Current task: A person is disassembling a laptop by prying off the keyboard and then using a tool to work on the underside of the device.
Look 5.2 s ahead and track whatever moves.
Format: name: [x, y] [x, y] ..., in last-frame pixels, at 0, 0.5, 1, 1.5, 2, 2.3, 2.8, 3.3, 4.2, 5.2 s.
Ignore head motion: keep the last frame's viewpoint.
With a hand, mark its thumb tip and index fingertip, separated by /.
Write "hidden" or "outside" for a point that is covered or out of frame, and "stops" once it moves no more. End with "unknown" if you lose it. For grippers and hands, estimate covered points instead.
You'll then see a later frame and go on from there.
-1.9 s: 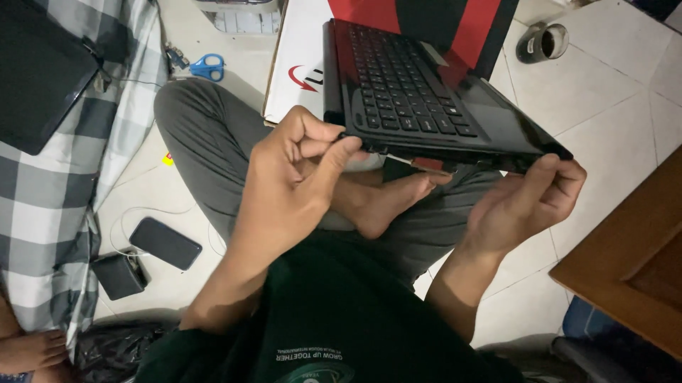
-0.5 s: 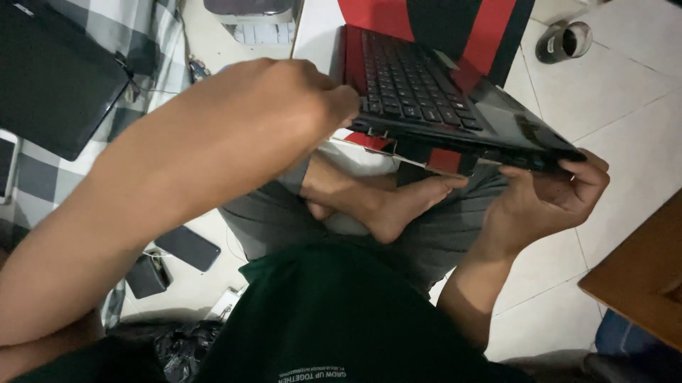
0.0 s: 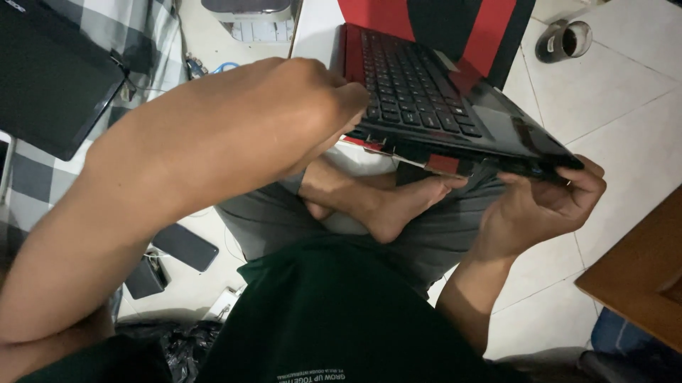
black laptop base with keyboard: [439, 101] [438, 101] [436, 105] [439, 110] [437, 110] [437, 109] [435, 111] [433, 110] [422, 115] [378, 124]
left hand: [271, 124]/[302, 135] [320, 135]/[329, 131] [326, 153]/[322, 144] [278, 114]/[294, 168] [290, 140]/[321, 149] [301, 139]/[329, 141] [285, 137]/[330, 133] [298, 140]/[325, 147] [293, 114]/[319, 161] unknown
right hand: [502, 171]/[556, 175] [497, 170]/[557, 173] [493, 170]/[549, 176] [488, 172]/[545, 179] [488, 174]/[546, 180] [493, 175]/[545, 177] [491, 175]/[544, 180] [488, 181]/[542, 183] [482, 189]/[529, 194] [401, 227]/[417, 227]

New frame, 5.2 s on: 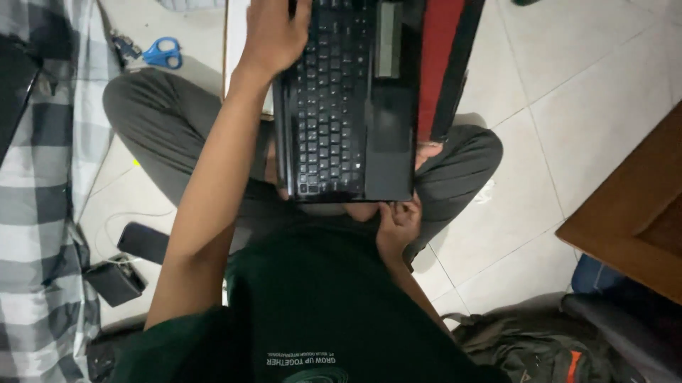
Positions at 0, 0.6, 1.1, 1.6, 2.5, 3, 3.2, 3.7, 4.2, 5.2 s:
black laptop base with keyboard: [350, 96] [350, 121] [355, 136] [351, 138] [397, 173] [406, 165] [370, 120] [368, 73] [354, 98] [360, 77]
right hand: [384, 204]/[400, 202] [367, 251]/[354, 238] [407, 185]/[400, 182] [411, 84]/[400, 71] [547, 168]/[445, 148] [508, 134]/[435, 119] [484, 142]/[431, 129] [438, 128]/[397, 110] [413, 159]/[392, 139] [399, 130]/[385, 100]

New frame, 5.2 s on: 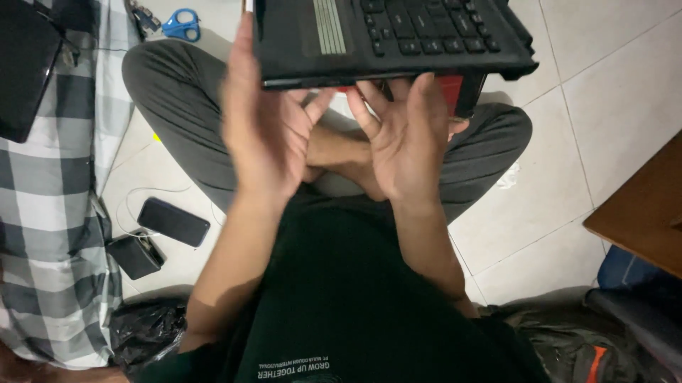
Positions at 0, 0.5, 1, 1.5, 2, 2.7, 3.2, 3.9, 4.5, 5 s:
black laptop base with keyboard: [384, 30] [387, 47] [396, 95] [435, 99] [429, 78] [326, 25] [447, 133] [434, 13] [381, 37] [377, 44]
left hand: [259, 65]/[260, 22] [290, 29]/[312, 31] outside/[314, 17] outside/[334, 1] [275, 16]/[275, 71] outside/[120, 14] [216, 43]/[237, 59] [282, 29]/[287, 70] [263, 38]/[264, 81] [257, 37]/[268, 19]
right hand: [424, 91]/[409, 59] [427, 126]/[421, 102] [439, 191]/[439, 181] [468, 232]/[493, 194] [537, 159]/[520, 131] [357, 114]/[383, 86] [465, 80]/[469, 88] [460, 82]/[454, 67] [413, 115]/[388, 126] [502, 82]/[507, 87]

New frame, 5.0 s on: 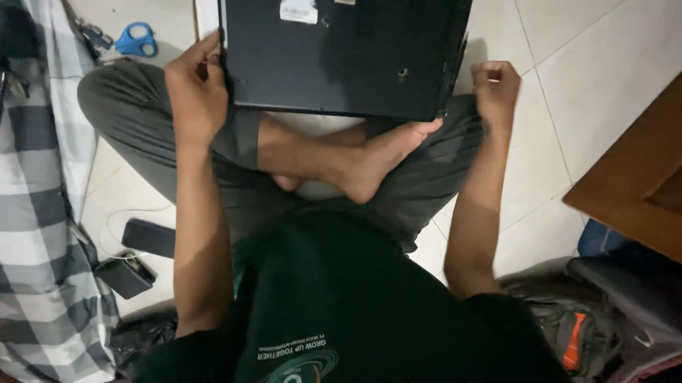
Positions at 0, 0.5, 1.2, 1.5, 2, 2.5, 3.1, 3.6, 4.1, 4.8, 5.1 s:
black laptop base with keyboard: [343, 45] [337, 32] stops
slim black screwdriver: [459, 59] [414, 67] [343, 80] [259, 62] [251, 87] [232, 84] [228, 85] [227, 84] [214, 73] [256, 96] [246, 90]
left hand: [214, 53]/[223, 33] [137, 62]/[154, 56] [249, 103]/[222, 83] [253, 108]/[225, 85] [251, 109]/[226, 85] [156, 98]/[163, 72] [173, 88]/[191, 72] [162, 83]/[190, 71] [157, 79]/[158, 42] [209, 96]/[204, 76] [185, 96]/[196, 70]
right hand: [476, 70]/[481, 75] [474, 88]/[477, 82] [317, 76]/[319, 72] [242, 55]/[242, 55] [228, 94]/[231, 87] [214, 95]/[205, 97] [209, 92]/[220, 90] [203, 98]/[215, 87] [212, 88]/[214, 92] [225, 98]/[218, 94] [248, 103]/[257, 99]

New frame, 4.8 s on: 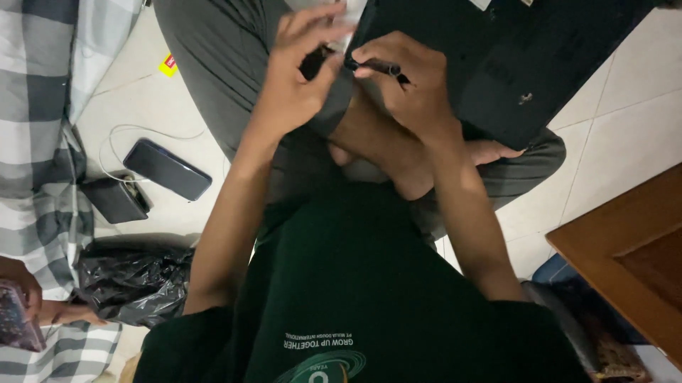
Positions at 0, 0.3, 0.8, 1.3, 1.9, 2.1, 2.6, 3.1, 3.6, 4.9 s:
slim black screwdriver: [382, 68] [390, 67] [370, 59] [371, 41] [362, 39] [374, 31] [381, 31] [368, 44] [367, 44] [380, 51]
left hand: [343, 55]/[356, 32] [385, 77]/[420, 54] [392, 81]/[386, 50] [387, 71]/[394, 30] [376, 62]/[347, 56] [396, 50]/[391, 30] [395, 51]/[418, 16] [397, 66]/[400, 51] [400, 81]/[385, 53] [396, 72]/[423, 33]
right hand: [361, 64]/[359, 58] [384, 79]/[377, 69] [366, 78]/[348, 52] [370, 61]/[352, 58] [364, 61]/[365, 42] [378, 57]/[377, 72] [365, 45]/[352, 34] [360, 55]/[357, 57] [359, 54]/[358, 51] [372, 67]/[347, 52]

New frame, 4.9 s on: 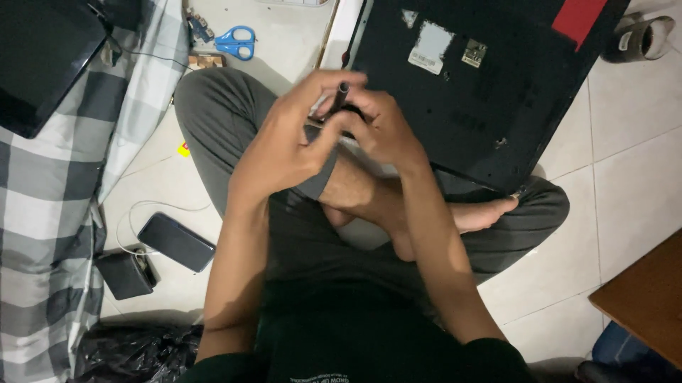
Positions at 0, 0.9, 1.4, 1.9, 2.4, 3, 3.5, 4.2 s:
slim black screwdriver: [338, 101] [350, 94] [344, 97] [340, 102] [343, 99] [342, 102] [345, 99] [335, 107]
left hand: [347, 112]/[365, 78] [320, 123]/[324, 109] [321, 122]/[327, 112] [325, 121]/[331, 112] stops
right hand: [336, 117]/[318, 111] [335, 109]/[334, 96] [329, 111]/[326, 100] [329, 116]/[325, 107] [330, 114]/[326, 105] [332, 113]/[326, 113] [336, 109]/[327, 102] [327, 116]/[323, 117]

